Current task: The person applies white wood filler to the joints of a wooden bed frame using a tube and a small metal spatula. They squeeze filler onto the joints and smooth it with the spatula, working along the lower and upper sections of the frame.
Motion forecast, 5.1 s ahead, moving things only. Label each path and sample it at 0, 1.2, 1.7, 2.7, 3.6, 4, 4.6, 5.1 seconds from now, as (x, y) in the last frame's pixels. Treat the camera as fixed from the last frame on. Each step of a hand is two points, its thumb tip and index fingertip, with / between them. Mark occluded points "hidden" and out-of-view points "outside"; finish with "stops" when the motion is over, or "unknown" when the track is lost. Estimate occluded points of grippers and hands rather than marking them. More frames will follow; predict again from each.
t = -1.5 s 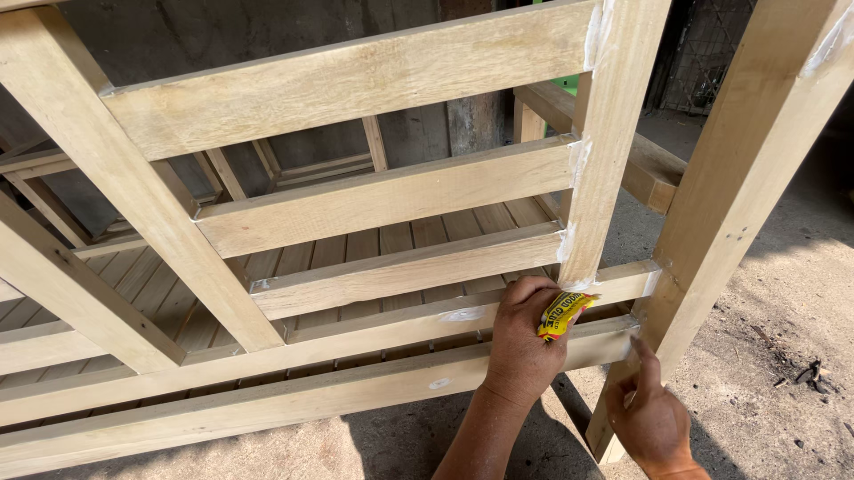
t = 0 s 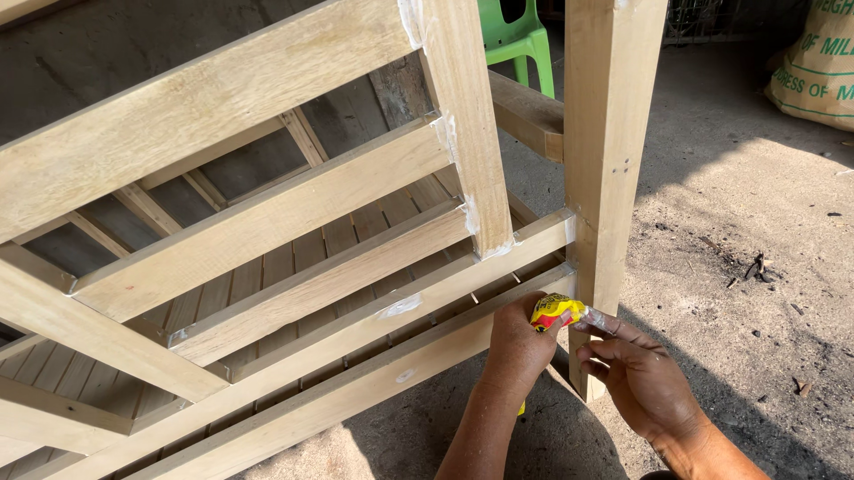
yellow wood glue pouch: (555, 312) (552, 311) (556, 315) (575, 319) (560, 309) (565, 307) (557, 308) (557, 311)
left hand: (568, 317)/(560, 303) (563, 315)/(551, 302) (570, 319)/(557, 308) (614, 347)/(590, 315) (591, 316)/(585, 317) (592, 311)/(582, 305) (577, 311)/(563, 300) (578, 314)/(564, 302)
right hand: (598, 339)/(578, 323) (601, 361)/(605, 329) (572, 371)/(609, 326) (561, 358)/(557, 349) (615, 330)/(599, 309) (622, 334)/(612, 310) (610, 356)/(610, 337) (599, 342)/(600, 333)

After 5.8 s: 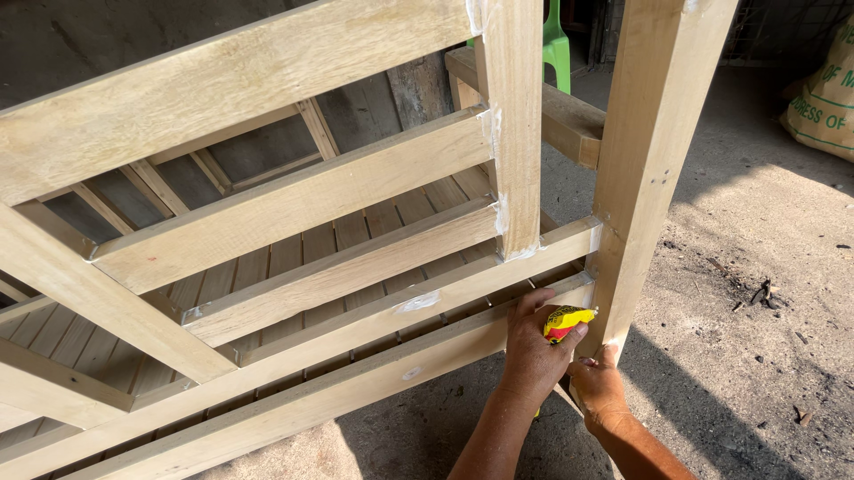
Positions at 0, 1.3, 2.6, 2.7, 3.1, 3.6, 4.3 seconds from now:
left hand: (586, 329)/(573, 316) (585, 333)/(574, 320) (577, 332)/(566, 317) (576, 333)/(567, 317) (570, 325)/(558, 305) (571, 329)/(563, 316) (572, 331)/(560, 330)
right hand: (571, 352)/(571, 343) (575, 328)/(569, 332) (598, 341)/(588, 325) (601, 344)/(591, 329) (635, 357)/(610, 372) (612, 355)/(588, 371) (581, 359)/(613, 340)

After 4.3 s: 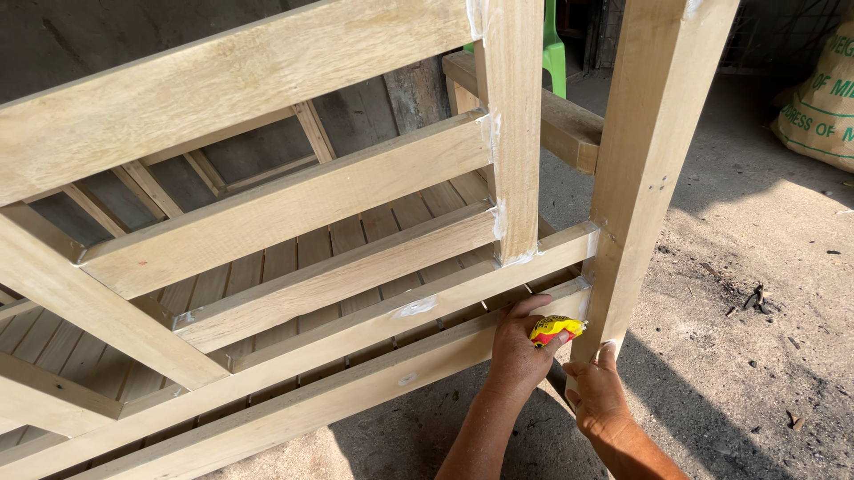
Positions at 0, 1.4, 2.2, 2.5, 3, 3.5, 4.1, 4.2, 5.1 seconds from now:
left hand: (567, 336)/(555, 334) (568, 338)/(557, 336) (562, 326)/(557, 315) (562, 328)/(549, 330) (576, 332)/(564, 325) (564, 319)/(549, 306) (568, 327)/(555, 317) (568, 328)/(556, 318) (575, 331)/(558, 325)
right hand: (576, 363)/(608, 345) (557, 383)/(589, 353) (585, 360)/(575, 342) (588, 353)/(576, 333) (610, 359)/(595, 336) (642, 365)/(606, 341) (643, 379)/(598, 348) (635, 384)/(596, 353) (624, 389)/(592, 358)

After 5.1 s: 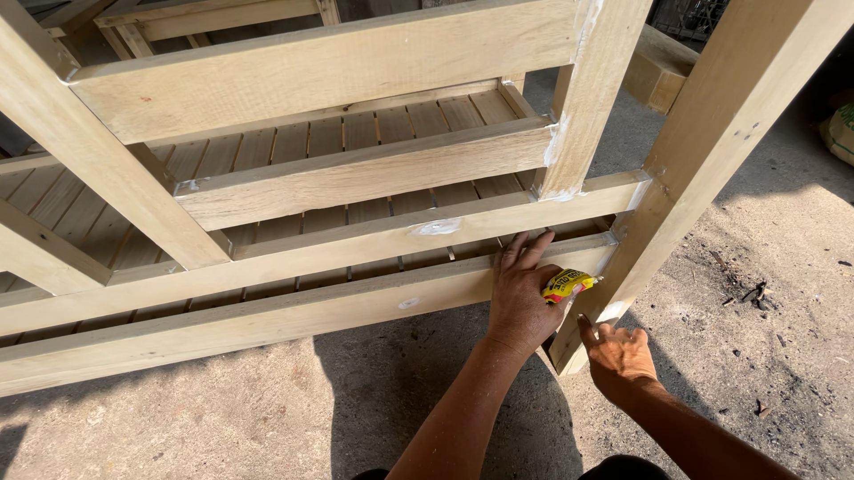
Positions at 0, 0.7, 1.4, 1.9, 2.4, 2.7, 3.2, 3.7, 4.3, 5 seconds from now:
yellow wood glue pouch: (567, 284) (567, 286) (567, 288) (565, 290) (567, 290) (564, 289) (559, 295) (541, 302) (561, 289) (555, 267)
left hand: (581, 290)/(564, 282) (582, 293)/(563, 286) (580, 292)/(563, 288) (576, 294)/(563, 292) (579, 294)/(562, 293) (577, 296)/(559, 293) (568, 304)/(563, 289) (556, 305)/(541, 304) (558, 299)/(554, 273) (567, 275)/(562, 255)
right hand: (607, 355)/(583, 322) (598, 369)/(576, 333) (622, 336)/(603, 319) (616, 344)/(597, 323) (589, 354)/(583, 317) (596, 378)/(580, 328) (582, 334)/(570, 318) (593, 327)/(577, 311) (609, 335)/(593, 314) (604, 365)/(584, 327)

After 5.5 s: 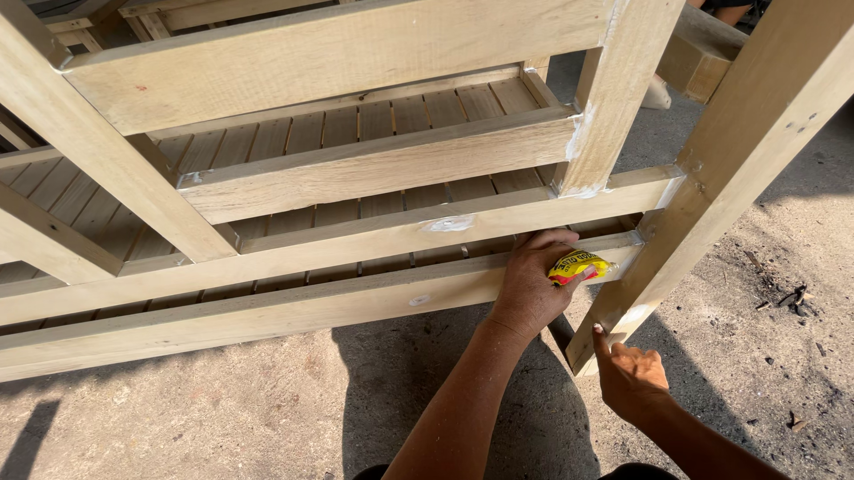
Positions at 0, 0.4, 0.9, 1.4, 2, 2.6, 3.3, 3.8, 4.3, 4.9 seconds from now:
left hand: (591, 275)/(585, 258) (586, 280)/(582, 256) (589, 282)/(581, 259) (593, 278)/(583, 262) (594, 278)/(585, 263) (592, 281)/(584, 266) (592, 279)/(584, 261) (590, 284)/(581, 265) (586, 272)/(577, 249) (563, 281)/(579, 252)
right hand: (621, 373)/(598, 337) (603, 378)/(584, 330) (591, 363)/(581, 326) (582, 351)/(586, 315) (585, 361)/(587, 319) (586, 356)/(587, 316) (623, 363)/(608, 305) (599, 375)/(577, 331) (612, 318)/(598, 294) (617, 311)/(598, 285)

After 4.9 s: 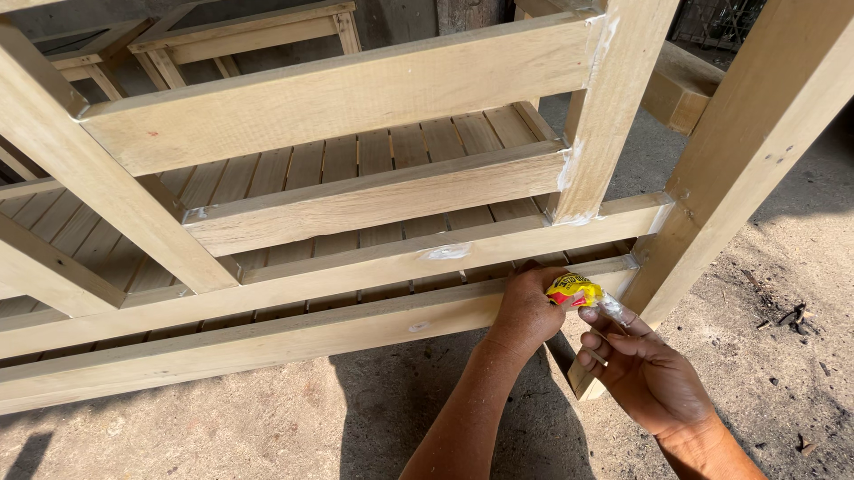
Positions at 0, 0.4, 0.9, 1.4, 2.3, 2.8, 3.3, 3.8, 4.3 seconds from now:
yellow wood glue pouch: (572, 289) (576, 294) (573, 291) (568, 292) (578, 295) (604, 304) (584, 308) (575, 312) (583, 314)
left hand: (561, 304)/(577, 275) (570, 304)/(577, 280) (574, 302)/(572, 277) (571, 303)/(573, 279) (578, 306)/(579, 281) (606, 312)/(605, 291) (591, 317)/(586, 300) (585, 319)/(578, 304) (598, 321)/(587, 306)
right hand: (617, 333)/(597, 307) (636, 391)/(623, 381) (604, 386)/(595, 383) (602, 377)/(594, 378) (618, 356)/(606, 359) (642, 342)/(622, 339) (614, 361)/(604, 361) (608, 367)/(591, 373) (616, 357)/(597, 359)

